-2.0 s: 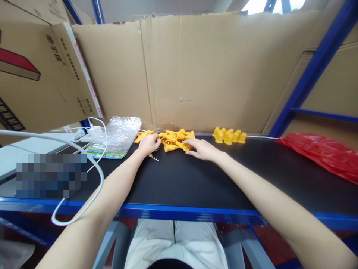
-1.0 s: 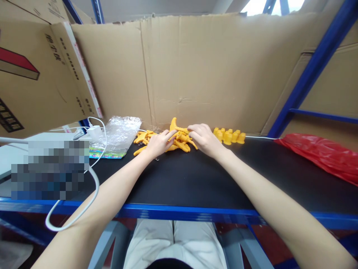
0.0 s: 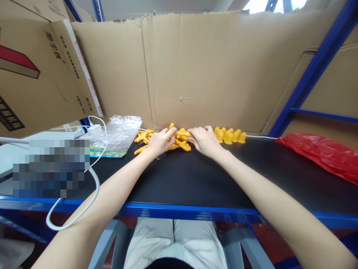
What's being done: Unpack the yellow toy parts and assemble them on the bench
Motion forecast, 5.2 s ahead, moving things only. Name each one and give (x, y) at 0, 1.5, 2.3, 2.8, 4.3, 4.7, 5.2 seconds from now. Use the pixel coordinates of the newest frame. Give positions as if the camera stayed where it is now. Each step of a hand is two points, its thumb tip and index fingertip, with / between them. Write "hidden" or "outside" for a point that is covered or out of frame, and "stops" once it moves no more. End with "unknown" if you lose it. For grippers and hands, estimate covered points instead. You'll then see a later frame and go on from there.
yellow corkscrew T-handle: (172, 130) (173, 136) (148, 132) hidden hidden hidden hidden
yellow corkscrew sleeve: (187, 134) (192, 135) (221, 123) (242, 137) stops
yellow corkscrew T-handle: hidden hidden (195, 143) (195, 143) (200, 143) (204, 135) (196, 139)
yellow corkscrew sleeve: hidden hidden hidden hidden (192, 140) (196, 135) (207, 135)
left hand: (173, 137)/(175, 130) (174, 140)/(174, 135) (145, 139)/(151, 139) (156, 135)/(156, 137) (158, 132)/(159, 133) (156, 135)/(150, 131) (166, 134)/(164, 127)
right hand: (190, 137)/(187, 133) (197, 135)/(192, 134) (217, 124)/(221, 122) (241, 139)/(245, 136) (199, 144)/(199, 144) (205, 137)/(203, 137) (199, 136)/(201, 137)

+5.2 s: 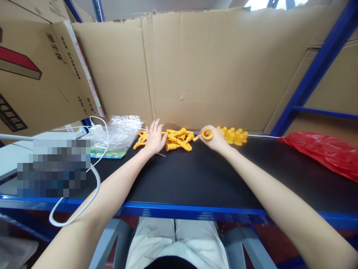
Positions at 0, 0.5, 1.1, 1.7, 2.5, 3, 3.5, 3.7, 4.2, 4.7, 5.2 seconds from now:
yellow corkscrew T-handle: (197, 138) (184, 134) (170, 130) (171, 134) (173, 135) (174, 134) (173, 136) (174, 137) (162, 126) (148, 126) (149, 132)
yellow corkscrew sleeve: (208, 134) (199, 134) (190, 132) (189, 135) (188, 137) (190, 138) (189, 136) (189, 137) (207, 129) (205, 132) (217, 125)
left hand: (167, 134)/(165, 126) (184, 143)/(185, 132) (173, 136)/(173, 130) (174, 139)/(174, 134) (176, 141)/(175, 136) (179, 143)/(178, 137) (176, 140)/(175, 136) (176, 140)/(175, 136) (163, 130)/(162, 126) (147, 135)/(154, 126) (147, 135)/(149, 128)
right hand: (199, 135)/(202, 136) (187, 140)/(185, 135) (192, 137)/(192, 131) (191, 140)/(189, 134) (191, 140)/(187, 135) (193, 140)/(191, 139) (191, 138)/(189, 134) (193, 137)/(188, 134) (206, 131)/(206, 128) (204, 133)/(204, 132) (216, 126)/(216, 122)

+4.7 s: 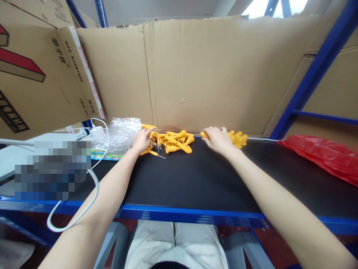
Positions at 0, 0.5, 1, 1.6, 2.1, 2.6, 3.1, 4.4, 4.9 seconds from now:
yellow corkscrew sleeve: (205, 134) (217, 128) (253, 139) (248, 141) hidden hidden hidden hidden hidden
yellow corkscrew T-handle: hidden hidden hidden hidden hidden (170, 139) (172, 132) (172, 134) (154, 128)
yellow corkscrew sleeve: hidden hidden hidden hidden hidden hidden (191, 137) (189, 137) (218, 130)
left hand: (147, 137)/(154, 129) (147, 137)/(149, 130) (149, 136)/(150, 132) (153, 136)/(156, 132) (165, 145)/(174, 138) (166, 147)/(172, 147) (174, 139)/(178, 141) (175, 140)/(177, 133) (156, 132)/(155, 129)
right hand: (204, 136)/(204, 135) (216, 129)/(216, 125) (251, 139)/(255, 136) (248, 143)/(250, 139) (236, 129)/(234, 124) (203, 141)/(198, 142) (192, 141)/(187, 131) (191, 141)/(188, 137) (215, 131)/(216, 127)

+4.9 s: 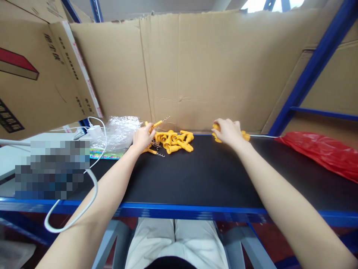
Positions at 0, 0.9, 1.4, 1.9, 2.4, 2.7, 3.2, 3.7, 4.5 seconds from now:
yellow corkscrew sleeve: (216, 127) hidden hidden (225, 139) (225, 139) (225, 139) (225, 139) (225, 139) hidden
yellow corkscrew T-handle: hidden hidden hidden hidden (187, 134) (180, 136) (171, 138) (172, 135) (171, 129)
yellow corkscrew sleeve: hidden hidden hidden hidden hidden (186, 130) (171, 120) (185, 134) (188, 134)
left hand: (154, 130)/(153, 127) (147, 136)/(154, 129) (156, 136)/(154, 130) (161, 137)/(160, 131) (161, 136)/(161, 132) (174, 135)/(177, 135) (175, 130)/(177, 132) (175, 138)/(177, 135) (177, 137)/(178, 130)

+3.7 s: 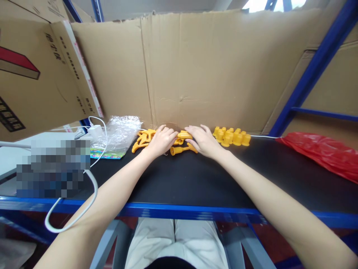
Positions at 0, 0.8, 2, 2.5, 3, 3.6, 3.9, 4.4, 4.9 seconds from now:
yellow corkscrew T-handle: (172, 134) (172, 129) (174, 137) (167, 125) (150, 130) (151, 132) hidden hidden hidden
yellow corkscrew sleeve: (186, 134) (188, 134) (191, 135) (204, 120) (242, 143) (240, 139) hidden hidden hidden
yellow corkscrew sleeve: (177, 150) (177, 150) (177, 150) (177, 150) (177, 150) (177, 150) (177, 150) (181, 155) (204, 154)
left hand: (176, 138)/(178, 135) (178, 137)/(178, 130) (177, 141)/(177, 134) (167, 129)/(167, 121) (147, 137)/(153, 133) (148, 138)/(156, 135) (150, 138)/(156, 138) (153, 137)/(161, 136) (156, 136)/(161, 133)
right hand: (188, 139)/(184, 130) (192, 137)/(189, 134) (193, 135)/(189, 133) (204, 121)/(202, 120) (236, 141)/(237, 136) (236, 138)/(236, 134) (203, 138)/(201, 136) (184, 147)/(181, 147) (196, 150)/(200, 146)

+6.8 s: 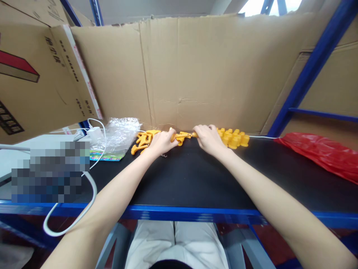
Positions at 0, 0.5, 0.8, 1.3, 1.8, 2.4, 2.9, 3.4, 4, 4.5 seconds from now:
yellow corkscrew T-handle: (173, 135) (148, 124) (147, 128) (147, 130) hidden hidden hidden hidden hidden hidden
yellow corkscrew sleeve: (195, 134) (231, 143) (249, 147) (243, 143) stops
yellow corkscrew with sleeve: hidden hidden hidden hidden hidden hidden (163, 137) (165, 139) (174, 133) (176, 137)
yellow corkscrew with sleeve: hidden (167, 144) (167, 144) (167, 144) (167, 144) (167, 144) (167, 144) (172, 148) (179, 149) (179, 149)
left hand: (175, 141)/(175, 135) (150, 130)/(153, 125) (146, 135)/(151, 130) (145, 135)/(150, 133) (151, 135)/(153, 132) (154, 135)/(154, 130) (158, 137)/(158, 132) (158, 142)/(162, 141) (158, 141)/(161, 140) (168, 138)/(173, 129)
right hand: (199, 135)/(194, 133) (237, 137)/(239, 135) (247, 143)/(247, 139) (245, 143)/(245, 139) (241, 134)/(243, 132) (208, 133)/(207, 132) (169, 137)/(166, 139) (168, 140)/(169, 140) (179, 137)/(178, 136) (180, 135)/(180, 138)

